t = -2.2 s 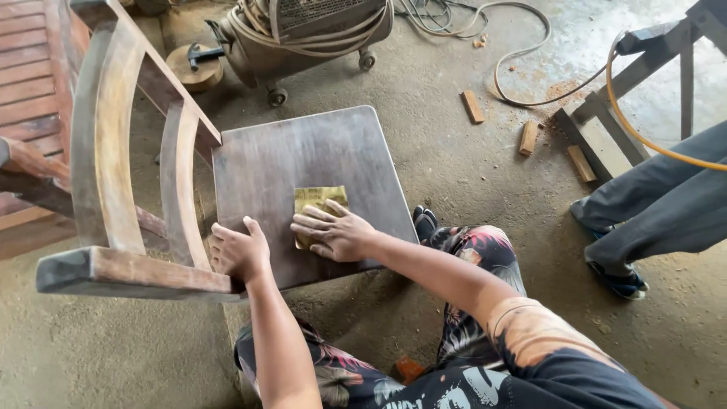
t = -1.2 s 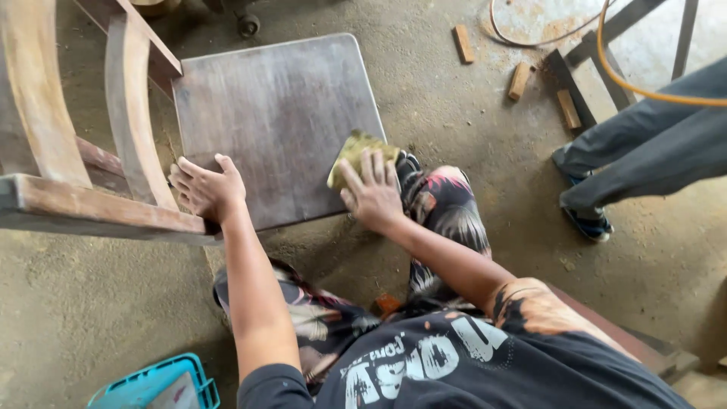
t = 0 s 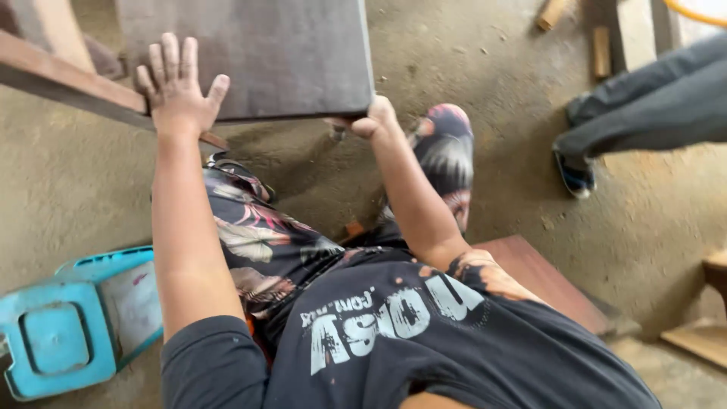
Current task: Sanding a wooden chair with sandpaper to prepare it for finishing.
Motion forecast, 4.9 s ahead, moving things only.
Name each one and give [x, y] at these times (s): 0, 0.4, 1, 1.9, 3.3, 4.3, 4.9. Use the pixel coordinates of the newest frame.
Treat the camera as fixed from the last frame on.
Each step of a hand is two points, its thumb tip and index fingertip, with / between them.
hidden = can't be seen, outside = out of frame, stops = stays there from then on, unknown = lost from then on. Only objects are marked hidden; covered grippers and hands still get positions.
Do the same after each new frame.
yellow sandpaper sheet: [344, 126] [340, 142] [219, 166] [252, 180] [377, 48] [375, 6] [361, 9]
pale sanded wooden chair: [199, 45] [176, 52] outside outside [176, 28] outside outside
left hand: [220, 74]/[184, 35] [193, 57]/[165, 18] outside outside outside outside outside
right hand: [363, 88]/[345, 85] [347, 128]/[341, 133] [221, 155]/[219, 156] [266, 176]/[265, 191] [364, 70]/[380, 39] [358, 48]/[372, 8] [348, 32]/outside

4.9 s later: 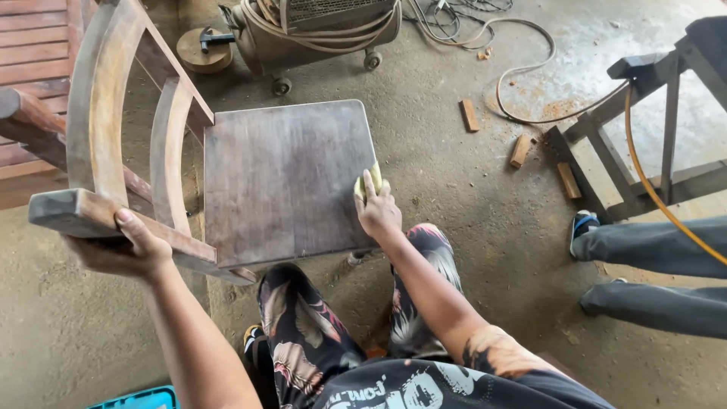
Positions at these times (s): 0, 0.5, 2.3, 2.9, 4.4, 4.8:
yellow sandpaper sheet: [368, 183] [368, 189] [238, 222] [271, 254] [256, 242] [252, 243]
pale sanded wooden chair: [239, 176] [233, 172] [207, 198] stops
dark brown varnished wooden chair: hidden hidden [455, 100] [435, 90] [456, 226] [448, 250]
left hand: [119, 216]/[71, 203] [247, 228]/[217, 241] [115, 193]/[61, 229] [325, 262]/[264, 248] [288, 250]/[257, 234] [284, 255]/[257, 233]
right hand: [356, 194]/[367, 173] [349, 203]/[361, 178] [495, 127]/[504, 145] [470, 122]/[476, 136] [435, 299]/[432, 305] [416, 331]/[418, 339]

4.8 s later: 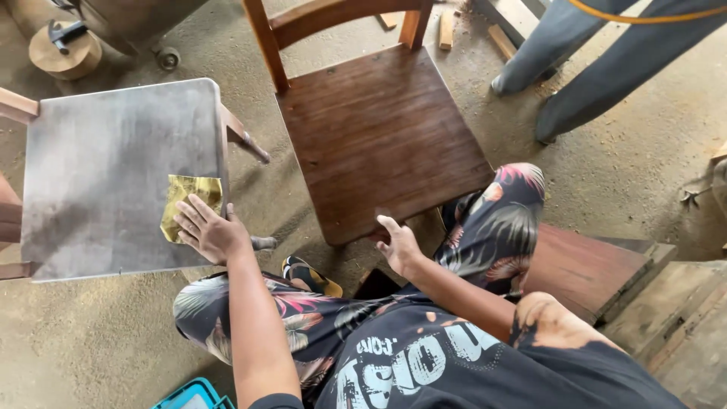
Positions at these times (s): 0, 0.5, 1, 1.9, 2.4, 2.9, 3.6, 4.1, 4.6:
yellow sandpaper sheet: [191, 206] [203, 196] [399, 119] [395, 137] [334, 121] [359, 104] [354, 109] [355, 109] [371, 111]
dark brown varnished wooden chair: [375, 125] [381, 128] [374, 114] [380, 148] [380, 125] [362, 125] [374, 128] [382, 134] [380, 133]
left hand: [231, 205]/[191, 194] [217, 208]/[215, 189] [380, 171]/[381, 150] [261, 92]/[283, 103] [250, 85]/[280, 98] [242, 86]/[272, 92] [245, 93]/[275, 89] [254, 91]/[278, 95] [251, 95]/[276, 98]
right hand: [378, 211]/[388, 221] [423, 232]/[424, 241] [396, 168]/[401, 139] [395, 132]/[404, 109] [362, 118]/[354, 101] [346, 113]/[357, 91] [320, 126]/[318, 110] [301, 139]/[322, 109] [324, 133]/[341, 108]

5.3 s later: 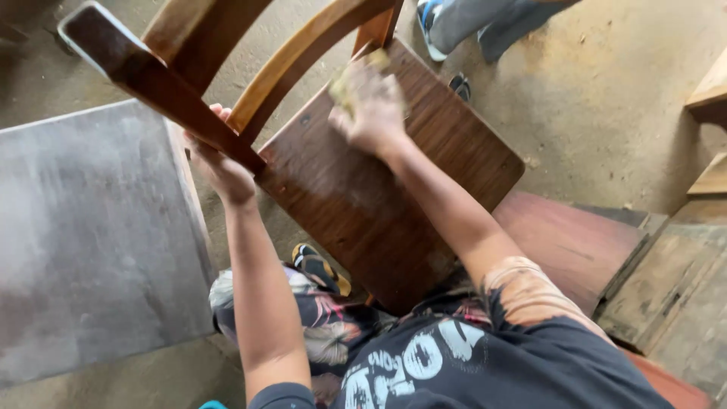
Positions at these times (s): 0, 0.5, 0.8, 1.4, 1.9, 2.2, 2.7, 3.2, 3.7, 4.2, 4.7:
yellow sandpaper sheet: [363, 84] [352, 80] [336, 105] [331, 98] [299, 135] [292, 128] [312, 120] [315, 136] [364, 79] [355, 98] [331, 116]
dark brown varnished wooden chair: [358, 148] [358, 149] [359, 145] [355, 151] [347, 152] [352, 152] [353, 151] [350, 155] [354, 147] [343, 155] [344, 153]
left hand: [187, 137]/[220, 113] [210, 135]/[212, 119] [210, 133]/[216, 120] [191, 148]/[212, 124] [183, 151]/[206, 125] [187, 149]/[205, 125] [188, 149]/[204, 127] [185, 148]/[213, 127] [180, 143]/[203, 118] [172, 143]/[207, 119] [171, 137]/[209, 118]
right hand: [334, 117]/[350, 75] [335, 111]/[344, 69] [324, 123]/[332, 82] [326, 114]/[325, 84] [274, 148]/[272, 132] [263, 156]/[257, 142] [283, 163]/[277, 132] [296, 181]/[299, 134] [344, 100]/[344, 80] [342, 118]/[343, 86] [337, 138]/[327, 100]

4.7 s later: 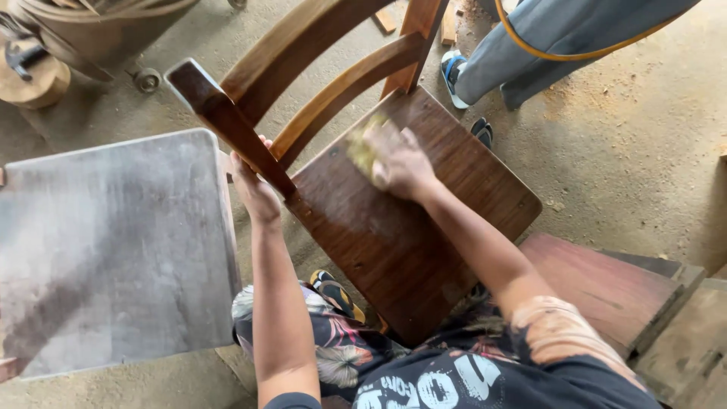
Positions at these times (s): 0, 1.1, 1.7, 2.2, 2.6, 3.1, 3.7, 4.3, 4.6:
yellow sandpaper sheet: [373, 147] [350, 159] [359, 142] [359, 131] [359, 125] [356, 136] [370, 129] [380, 134] [339, 174]
left hand: [232, 154]/[265, 140] [244, 147]/[269, 134] [224, 156]/[252, 138] [235, 154]/[268, 151] [237, 155]/[273, 154] [238, 153]/[272, 151] [242, 144]/[269, 148] [243, 154]/[272, 155] [236, 158]/[270, 169]
right hand: [375, 166]/[370, 132] [338, 189]/[343, 154] [346, 171]/[348, 141] [356, 149]/[356, 125] [354, 154]/[351, 127] [338, 164]/[340, 137] [358, 148]/[364, 122] [363, 145]/[370, 114] [329, 185]/[317, 159]

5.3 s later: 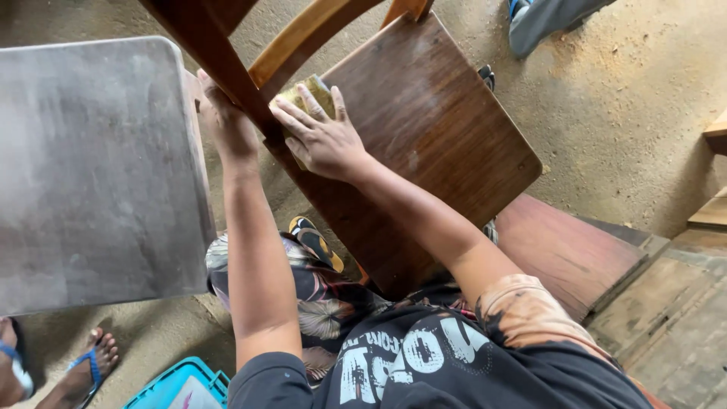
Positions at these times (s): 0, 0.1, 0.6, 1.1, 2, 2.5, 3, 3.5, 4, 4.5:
yellow sandpaper sheet: [304, 107] [312, 102] [300, 102] [301, 140] [297, 136] [279, 138] [283, 131] [283, 145] [338, 140] [321, 112]
dark brown varnished wooden chair: [375, 131] [372, 131] [368, 129] [369, 135] [372, 117] [372, 117] [372, 117] [350, 149] [355, 132] [359, 137]
left hand: [201, 73]/[242, 94] [201, 77]/[241, 96] [196, 74]/[242, 79] [202, 71]/[242, 78] [341, 142]/[305, 113] [327, 138]/[284, 111] [332, 134]/[285, 111] [176, 89]/[197, 60] [190, 68]/[202, 48] [189, 67]/[209, 46]
right hand: [286, 133]/[276, 101] [288, 126]/[280, 98] [286, 134]/[281, 98] [281, 179]/[275, 133] [380, 109]/[375, 89] [397, 142]/[388, 132] [392, 144]/[377, 147] [278, 168]/[282, 128] [329, 171]/[330, 134] [302, 141]/[308, 105]

